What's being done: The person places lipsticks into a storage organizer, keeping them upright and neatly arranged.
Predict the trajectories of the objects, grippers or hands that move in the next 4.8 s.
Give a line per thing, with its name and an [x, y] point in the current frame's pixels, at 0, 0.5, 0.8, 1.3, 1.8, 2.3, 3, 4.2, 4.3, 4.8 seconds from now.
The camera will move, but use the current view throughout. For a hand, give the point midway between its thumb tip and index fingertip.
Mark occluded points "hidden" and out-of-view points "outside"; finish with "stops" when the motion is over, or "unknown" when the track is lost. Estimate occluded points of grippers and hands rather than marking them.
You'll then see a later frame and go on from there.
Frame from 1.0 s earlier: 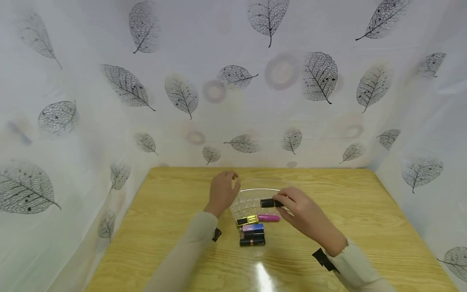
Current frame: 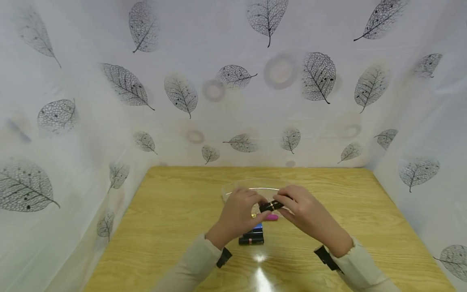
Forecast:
black lipstick with thin gold band: [271, 206] [274, 204] [273, 202] [273, 198] [273, 195] [277, 184] [277, 181] [273, 191] stops
left hand: [270, 211] [273, 215] [274, 214] [273, 210] [264, 206] [234, 184] [228, 186] stops
right hand: [274, 204] [277, 200] [275, 199] [272, 200] [273, 194] [278, 184] [277, 182] [273, 191] stops

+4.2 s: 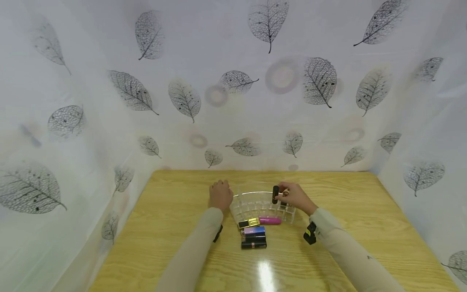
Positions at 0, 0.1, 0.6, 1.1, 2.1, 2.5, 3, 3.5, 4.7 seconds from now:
pink lipstick: [270, 221] [270, 221] [270, 221] [270, 221] [270, 221] [270, 221] [269, 220] [273, 225] [273, 204]
right hand: [275, 195] [275, 196] [276, 198] [277, 197] [272, 205] [266, 223] [267, 224] [271, 228] [272, 207]

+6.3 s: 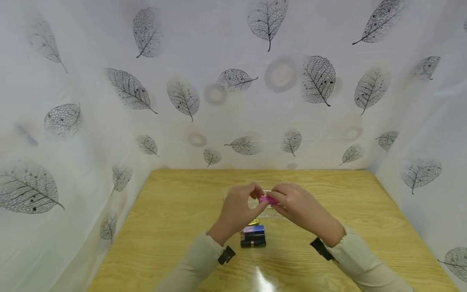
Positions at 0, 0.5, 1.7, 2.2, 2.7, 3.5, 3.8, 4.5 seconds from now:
pink lipstick: [270, 199] [268, 198] [269, 193] [268, 193] [271, 189] [266, 184] [266, 187] [265, 193]
left hand: [265, 200] [263, 201] [270, 203] [270, 203] [245, 189] [227, 188] stops
right hand: [269, 203] [273, 201] [270, 192] [268, 192] [271, 187] [265, 183] [264, 188] [264, 197]

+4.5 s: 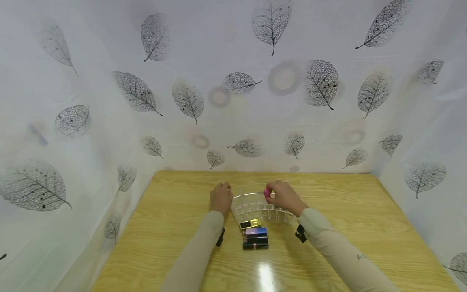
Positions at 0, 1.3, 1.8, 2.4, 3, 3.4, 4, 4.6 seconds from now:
left hand: [230, 190] [230, 190] [230, 191] [230, 190] [230, 191] [234, 188] [259, 237] [257, 246]
right hand: [267, 199] [271, 193] [290, 181] [297, 191] stops

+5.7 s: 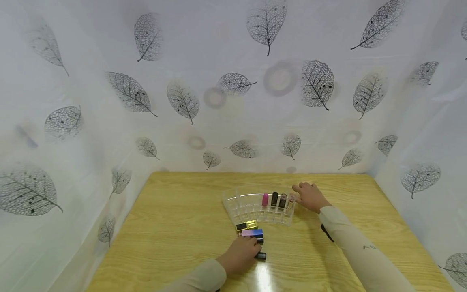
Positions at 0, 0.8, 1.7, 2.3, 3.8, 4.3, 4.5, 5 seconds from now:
black lipstick with rose band: [254, 255] [263, 215] [264, 204] [264, 202] [264, 205] [253, 196] [248, 193] [249, 193]
left hand: [256, 256] [263, 216] [267, 206] [267, 203] [266, 203] [254, 197] [250, 194] [251, 194]
right hand: [293, 194] [292, 194] [294, 190] [290, 183] [259, 194] [293, 174] [297, 182] [290, 191]

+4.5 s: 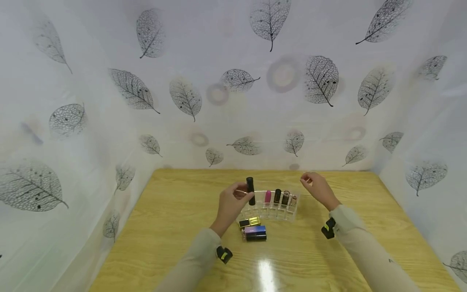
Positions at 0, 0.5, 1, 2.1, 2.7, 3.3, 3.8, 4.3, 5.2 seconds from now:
black lipstick with rose band: [251, 191] [252, 190] [253, 191] [258, 191] [265, 200] [267, 201] [261, 197] [253, 190] [253, 191]
left hand: [253, 191] [253, 191] [254, 191] [260, 193] [265, 203] [270, 201] [265, 198] [256, 191] [255, 193]
right hand: [300, 180] [293, 188] [294, 187] [263, 201] [267, 192] [262, 190] [279, 175] [296, 185] [296, 191]

